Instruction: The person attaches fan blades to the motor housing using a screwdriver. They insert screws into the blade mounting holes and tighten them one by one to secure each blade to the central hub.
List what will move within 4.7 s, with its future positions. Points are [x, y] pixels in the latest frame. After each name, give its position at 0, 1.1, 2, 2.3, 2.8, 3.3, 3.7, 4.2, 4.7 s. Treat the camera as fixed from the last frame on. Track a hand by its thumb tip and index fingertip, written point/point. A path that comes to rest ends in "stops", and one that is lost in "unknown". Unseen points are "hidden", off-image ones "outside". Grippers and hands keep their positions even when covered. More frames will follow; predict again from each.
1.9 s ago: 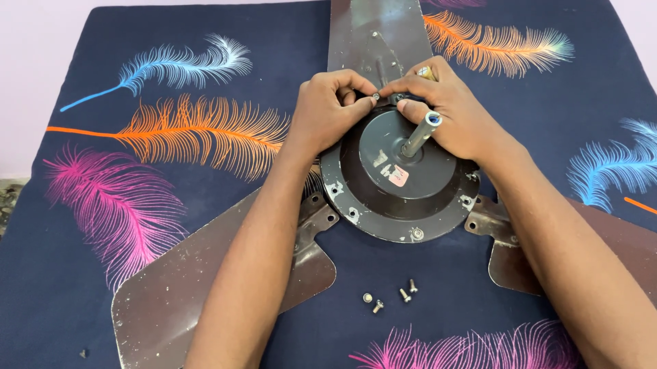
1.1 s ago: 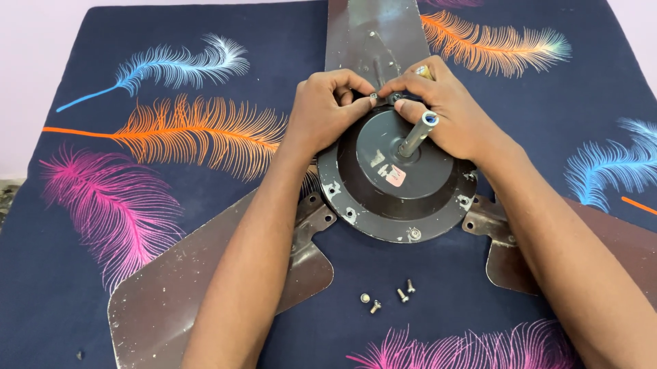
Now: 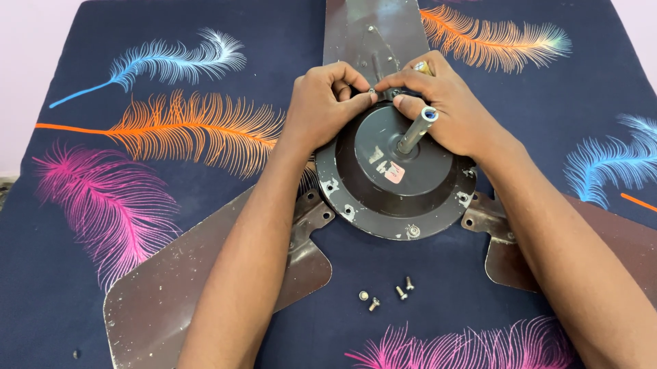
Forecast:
yellow-handled screwdriver: [422, 69] [418, 69] [419, 70] [422, 66] [465, 22] [445, 30] [420, 24] [420, 26] [410, 30]
small silver screw: [372, 91] hidden [372, 258] stops
left hand: [371, 97]/[361, 92] [383, 250]/[374, 237] [371, 245]/[373, 231] [361, 131]/[357, 116] [382, 85]/[387, 75] [385, 85]/[391, 75] [386, 86]/[391, 76] [387, 87]/[392, 77] [391, 90]/[395, 76]
right hand: [397, 106]/[382, 89] [398, 104]/[380, 93] [398, 103]/[379, 92] [398, 106]/[383, 81] [443, 53]/[435, 12] [431, 37]/outside [399, 30]/outside [393, 32]/outside [395, 39]/outside

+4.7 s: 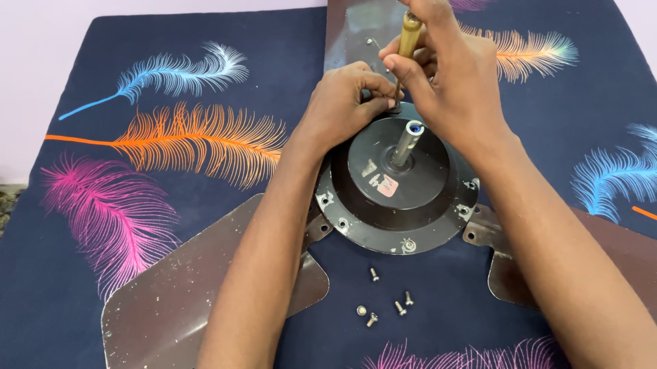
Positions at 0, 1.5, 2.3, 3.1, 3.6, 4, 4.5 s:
yellow-handled screwdriver: [407, 49] [419, 43] [409, 73] [416, 56] [404, 67] [407, 46] [400, 52]
right hand: [392, 57]/[406, 5] [414, 40]/[418, 8] outside/[432, 51] outside/[424, 33] outside/[401, 38] [376, 29]/outside [378, 29]/outside

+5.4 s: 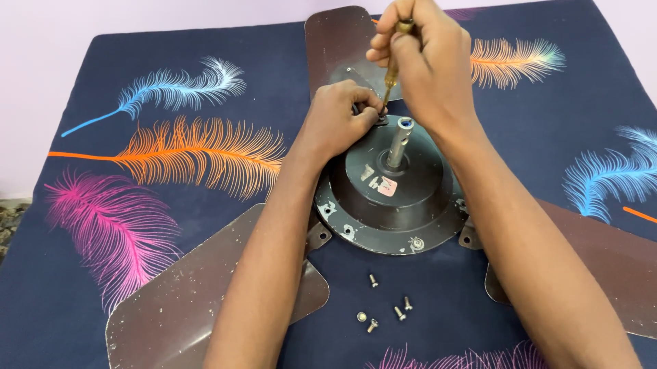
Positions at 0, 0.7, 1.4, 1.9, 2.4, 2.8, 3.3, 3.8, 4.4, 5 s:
yellow-handled screwdriver: [395, 62] [384, 80] [402, 56] [402, 62] [396, 61] [400, 56] [407, 54] [398, 57] [397, 66] [406, 62]
left hand: [372, 110]/[379, 103] [375, 112]/[377, 106] [384, 107]/[387, 96] [384, 108]/[388, 98] [387, 107]/[389, 97] [383, 106]/[387, 97] [387, 109]/[388, 96] [389, 93]/[395, 81] [396, 95]/[392, 82] [392, 93]/[401, 77]
right hand: [405, 34]/[388, 32] [383, 1]/[390, 53] [390, 39]/[409, 11] [398, 44]/[404, 22] [390, 35]/[391, 18] [383, 62]/[401, 16] [402, 57]/[412, 7] [383, 57]/[394, 27] [387, 54]/[389, 22] [399, 47]/[406, 30]

